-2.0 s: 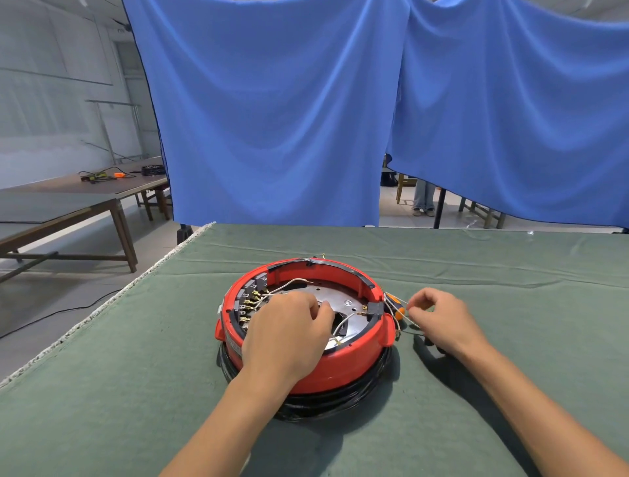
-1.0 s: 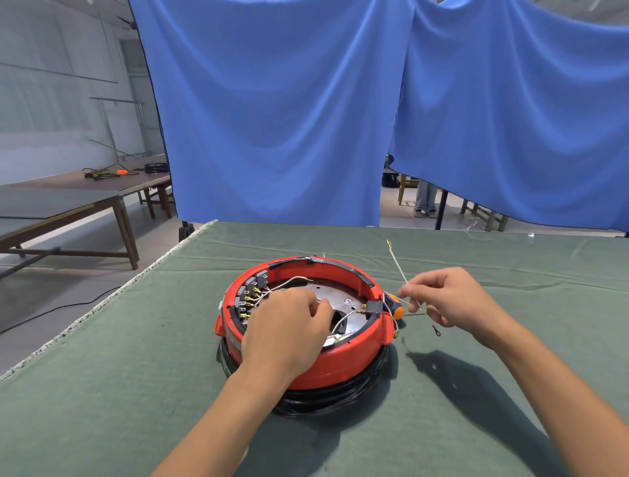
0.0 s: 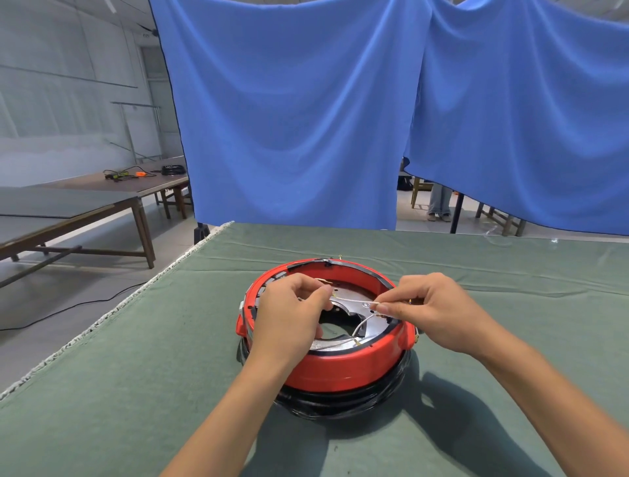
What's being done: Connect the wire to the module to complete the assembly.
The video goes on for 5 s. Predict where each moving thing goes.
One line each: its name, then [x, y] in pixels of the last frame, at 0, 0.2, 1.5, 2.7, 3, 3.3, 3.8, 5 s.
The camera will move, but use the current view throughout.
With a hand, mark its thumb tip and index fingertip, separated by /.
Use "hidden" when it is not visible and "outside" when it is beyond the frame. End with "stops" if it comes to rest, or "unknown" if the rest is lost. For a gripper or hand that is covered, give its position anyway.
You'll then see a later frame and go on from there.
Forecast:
round red and black appliance base: [327, 334] [327, 334] [353, 365] [358, 363] [359, 364] stops
white wire with brass terminals: [364, 302] [365, 299] [320, 285] [347, 324] [341, 323] [334, 323] [323, 332] [320, 334]
left hand: [326, 283]/[330, 295] [325, 281]/[328, 292] [274, 289]/[270, 286] [287, 297]/[296, 292] stops
right hand: [373, 307]/[369, 306] [368, 305]/[366, 300] [311, 286]/[312, 293] [307, 320]/[303, 328] [305, 319]/[301, 327] [305, 318]/[301, 327] [305, 317]/[302, 326] [298, 315]/[300, 325]

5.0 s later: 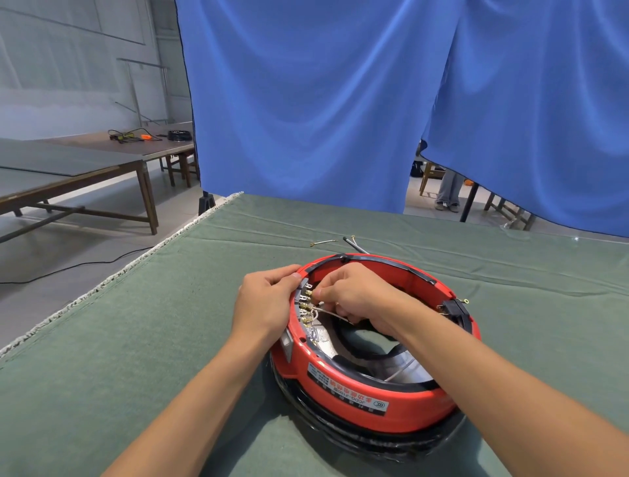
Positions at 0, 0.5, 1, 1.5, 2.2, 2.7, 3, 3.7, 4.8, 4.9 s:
round red and black appliance base: [371, 350] [369, 351] [373, 361] [347, 362] [365, 329] [364, 332] [365, 325] [374, 332] stops
white wire with brass terminals: [332, 314] [328, 313] [335, 311] [369, 306] stops
short white wire with ring terminal: hidden hidden hidden hidden [442, 300] [420, 289] [408, 283] [425, 258] [352, 264] [350, 266]
left hand: [300, 274]/[315, 268] [299, 273]/[314, 267] [311, 292]/[322, 277] [296, 272]/[300, 264] [342, 270]/[347, 242] [338, 268]/[344, 243] [330, 263]/[339, 242] [300, 250]/[320, 248] [324, 254]/[336, 251] [335, 255]/[343, 264]
right hand: [313, 292]/[316, 304] [306, 289]/[309, 300] [358, 275]/[354, 288] [391, 283]/[387, 292] [467, 301]/[455, 274] [417, 283]/[437, 292] [407, 282]/[409, 284] [427, 259]/[424, 257] [354, 266]/[354, 272] [354, 267]/[353, 273]

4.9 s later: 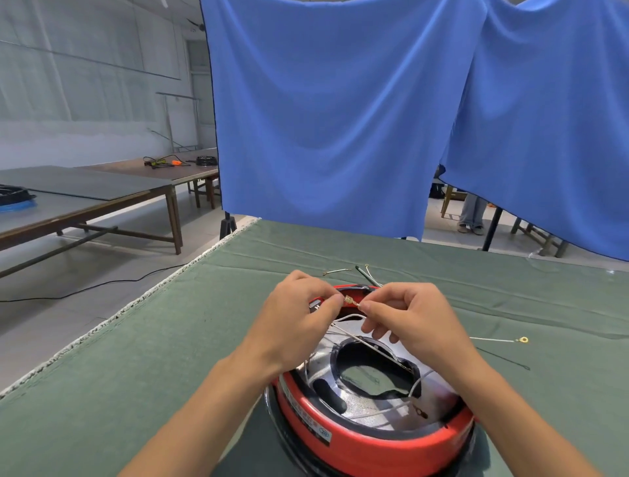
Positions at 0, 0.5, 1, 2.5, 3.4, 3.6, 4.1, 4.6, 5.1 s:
short white wire with ring terminal: [358, 304] [348, 317] [325, 324] [311, 352] stops
left hand: [342, 293]/[350, 301] [344, 305]/[343, 325] [296, 296]/[313, 281] [316, 301]/[323, 294] [315, 303]/[322, 296] [315, 302]/[321, 296] [314, 301]/[322, 297] [306, 308]/[273, 338] [308, 305]/[269, 339]
right hand: [362, 305]/[361, 312] [343, 314]/[347, 322] [318, 324]/[323, 331] [310, 345]/[307, 350] [304, 350]/[302, 357] [302, 349]/[299, 352] [301, 348]/[296, 348] [304, 348]/[304, 352] [303, 348]/[306, 353]

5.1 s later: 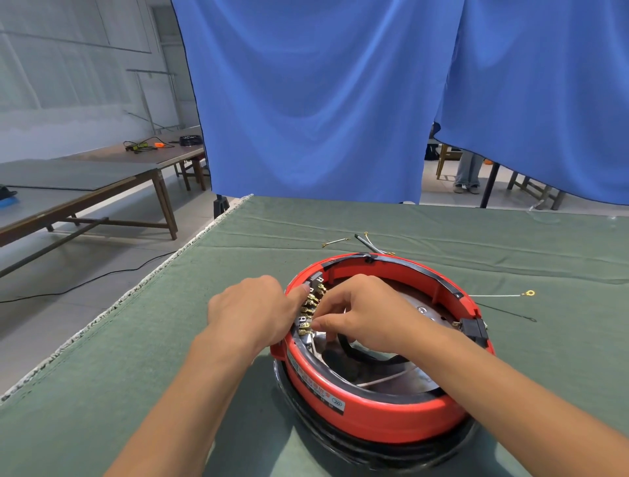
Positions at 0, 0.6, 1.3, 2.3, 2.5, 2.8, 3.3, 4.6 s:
round red and black appliance base: [381, 356] [384, 354] [384, 353] [363, 358] [358, 352] [356, 349] [357, 349] [362, 351]
branched white wire with brass terminals: [496, 295] [496, 295] [496, 295] [496, 295] [496, 295] [496, 295] [472, 334] [402, 291]
left hand: [309, 278]/[273, 315] [307, 277]/[276, 313] [306, 275]/[278, 313] [378, 251]/[378, 234] [390, 284]/[384, 244] [381, 295]/[380, 251] [382, 298]/[379, 258] [395, 282]/[390, 297]
right hand: [308, 321]/[311, 326] [308, 320]/[308, 326] [304, 315]/[301, 316] [418, 272]/[406, 278] [428, 271]/[407, 274] [431, 289]/[429, 279] [466, 335]/[461, 312] [387, 271]/[383, 252]

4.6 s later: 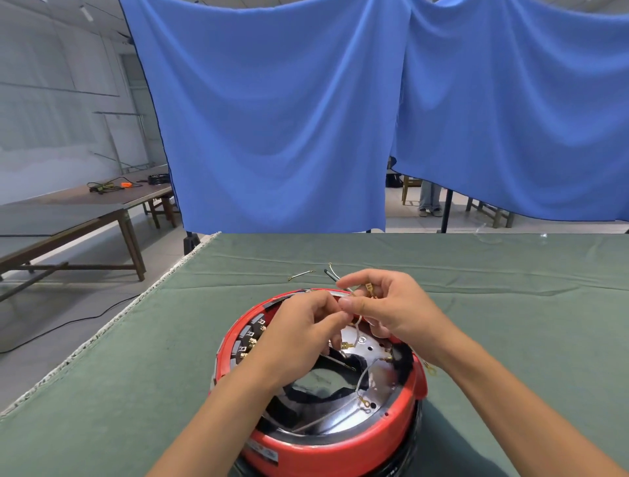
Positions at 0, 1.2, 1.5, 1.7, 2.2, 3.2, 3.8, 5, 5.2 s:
branched white wire with brass terminals: [356, 320] [312, 298] [305, 291] [294, 301] [292, 329] [291, 333] [289, 331] [284, 335] [280, 335]
left hand: [347, 312]/[342, 327] [300, 281]/[303, 291] [284, 263]/[288, 285] [275, 268]/[274, 289] [239, 301]/[247, 299] [249, 309]/[258, 300] [250, 311]/[258, 310] [249, 312]/[253, 313] [248, 314]/[253, 317]
right hand: [338, 302]/[335, 285] [314, 283]/[313, 300] [298, 270]/[297, 277] [277, 281]/[281, 285] [266, 321]/[270, 325] [270, 330]/[269, 330] [264, 326]/[266, 331] [254, 321]/[265, 329] [260, 325]/[268, 333]

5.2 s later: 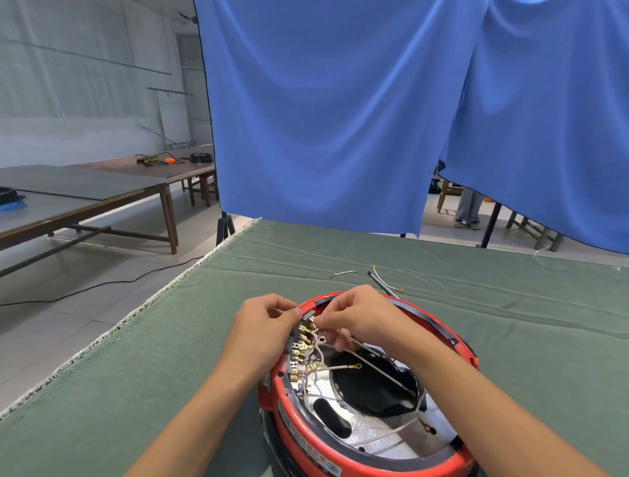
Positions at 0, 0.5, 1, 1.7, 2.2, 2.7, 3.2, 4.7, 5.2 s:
branched white wire with brass terminals: [330, 336] [328, 331] [313, 343] [325, 346] [325, 347] [325, 347] [324, 349] [320, 347] [317, 347]
left hand: [300, 309]/[305, 313] [297, 309]/[308, 313] [299, 309]/[308, 310] [298, 307]/[307, 310] [299, 307]/[308, 309] [299, 306]/[307, 309] [299, 307]/[306, 309] [300, 300]/[287, 316] [298, 300]/[283, 321]
right hand: [312, 323]/[322, 333] [320, 308]/[320, 315] [299, 322]/[302, 326] [310, 328]/[309, 329] [311, 325]/[311, 329] [309, 324]/[311, 329] [307, 323]/[312, 330] [304, 330]/[311, 331] [299, 325]/[299, 327]

